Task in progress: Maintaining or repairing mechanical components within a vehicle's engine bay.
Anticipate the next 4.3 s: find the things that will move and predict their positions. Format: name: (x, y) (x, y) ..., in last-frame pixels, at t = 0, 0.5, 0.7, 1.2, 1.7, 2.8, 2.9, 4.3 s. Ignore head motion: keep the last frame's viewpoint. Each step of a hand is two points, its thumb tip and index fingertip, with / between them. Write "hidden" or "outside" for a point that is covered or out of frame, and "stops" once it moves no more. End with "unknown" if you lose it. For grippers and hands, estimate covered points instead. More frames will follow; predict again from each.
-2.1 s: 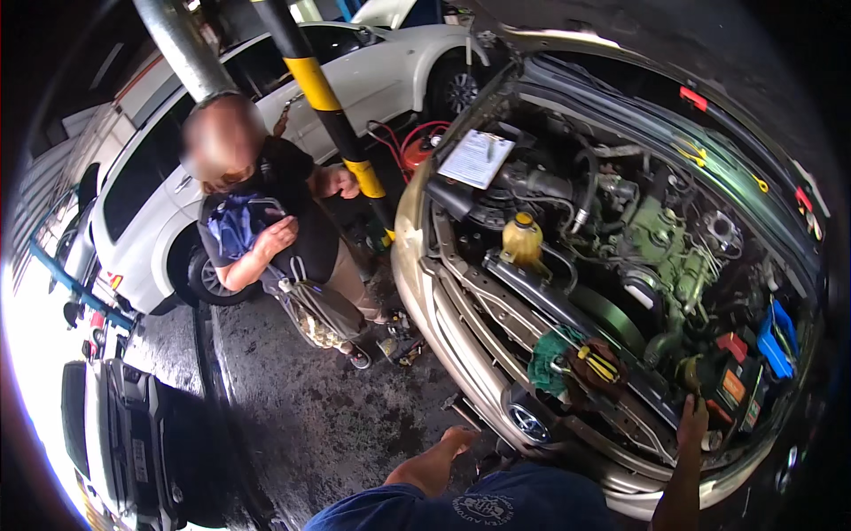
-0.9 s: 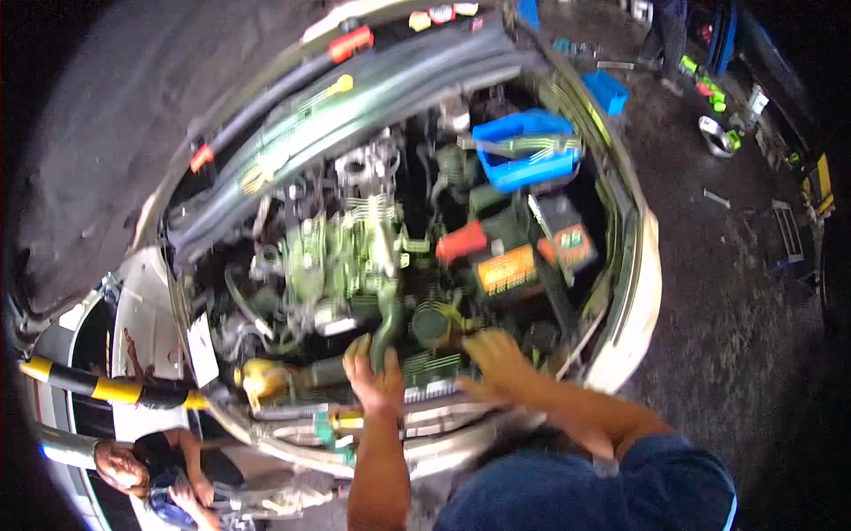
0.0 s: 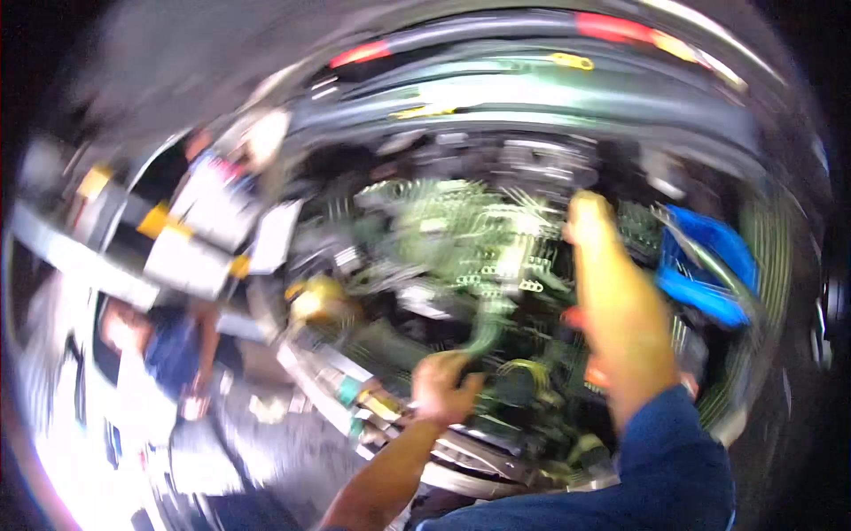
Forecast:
right hand: (575, 228)/(578, 213) (580, 197)/(582, 186) (579, 189)/(578, 184) (581, 179)/(576, 184) (592, 182)/(582, 191) (582, 197)/(581, 203) (584, 201)/(583, 204) (708, 307)/(706, 293)

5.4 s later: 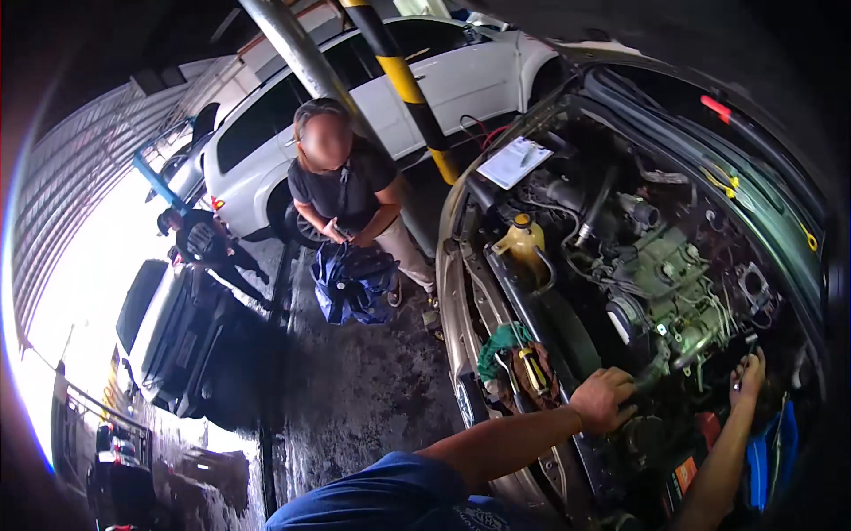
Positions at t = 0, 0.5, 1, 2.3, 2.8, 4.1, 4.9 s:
small silver wrench: (745, 361) (738, 370) (732, 367) (705, 351) (710, 355) (732, 351) (733, 358)
left hand: (631, 410)/(634, 388) (631, 413)/(634, 390) (633, 415)/(635, 392) (615, 411)/(621, 392) (616, 412)/(621, 393) (622, 420)/(629, 397) (618, 424)/(626, 404)
right hand: (754, 350)/(754, 345) (757, 340)/(753, 344) (756, 340)/(751, 339) (737, 316)/(735, 316) (742, 319)/(734, 321) (735, 349)/(724, 360) (739, 349)/(727, 363)

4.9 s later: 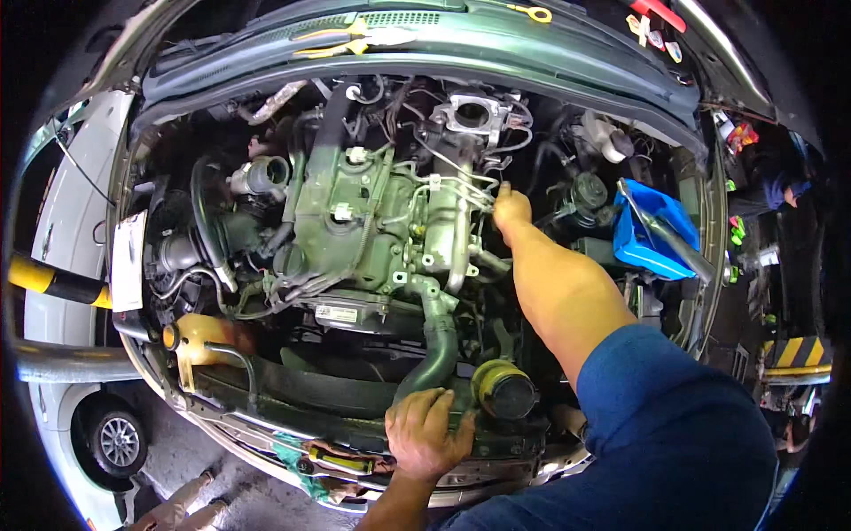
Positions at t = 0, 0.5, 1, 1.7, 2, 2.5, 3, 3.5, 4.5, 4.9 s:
small silver wrench: (505, 190) (501, 186) (490, 202) (475, 170) (470, 171) (474, 162) (460, 161) hidden hidden hidden
left hand: (467, 414)/(451, 395) (465, 412)/(450, 394) (465, 413)/(450, 395) (451, 414)/(439, 399) (444, 416)/(427, 401) (438, 415)/(424, 399) stops
right hand: (506, 179)/(501, 199) (500, 181)/(497, 199) (491, 202)/(495, 203) (473, 160)/(470, 157) (472, 168)/(469, 171) (488, 156)/(474, 162) (468, 166)/(461, 166) (462, 169)/(457, 171) (476, 146)/(464, 159) (466, 154)/(461, 155)

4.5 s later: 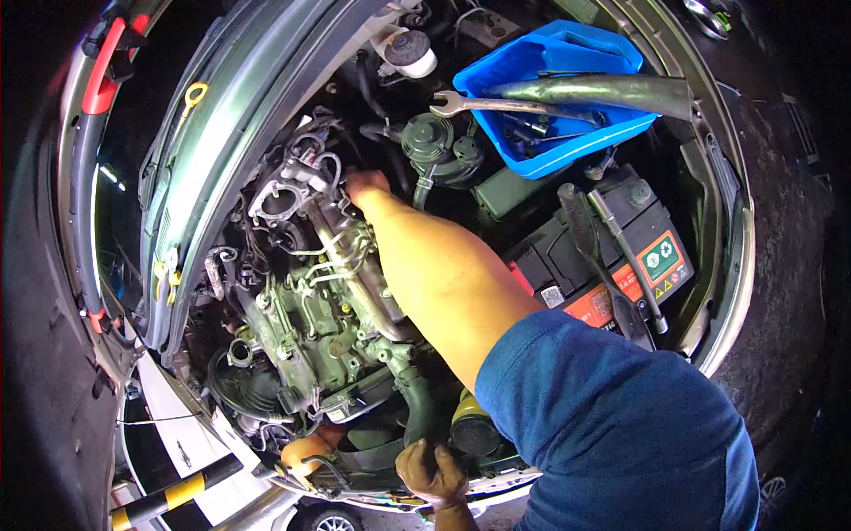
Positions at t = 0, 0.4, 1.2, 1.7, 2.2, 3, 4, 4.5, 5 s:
small silver wrench: hidden hidden (385, 189) (411, 182) (391, 178) (409, 194) (398, 188) stops
left hand: (441, 448)/(425, 443) (444, 446)/(427, 442) (456, 443)/(436, 437) (459, 446)/(438, 439) (457, 445)/(436, 439) (455, 442)/(433, 437) stops
right hand: (348, 167)/(357, 180) (348, 182)/(351, 181) (375, 190)/(400, 197) (398, 181)/(413, 186) (377, 182)/(375, 159) (348, 159)/(348, 163) (356, 160)/(350, 163) (372, 176)/(362, 168) (348, 162)/(345, 160)

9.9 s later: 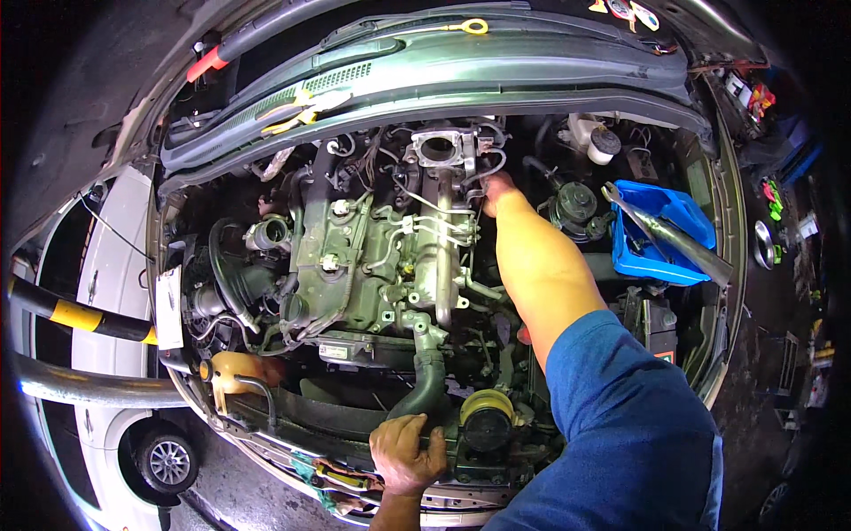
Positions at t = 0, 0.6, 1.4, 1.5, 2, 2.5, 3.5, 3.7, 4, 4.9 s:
small silver wrench: (479, 219) (478, 217) (477, 222) (477, 221) (477, 229) (482, 226) (481, 225) (483, 232) stops

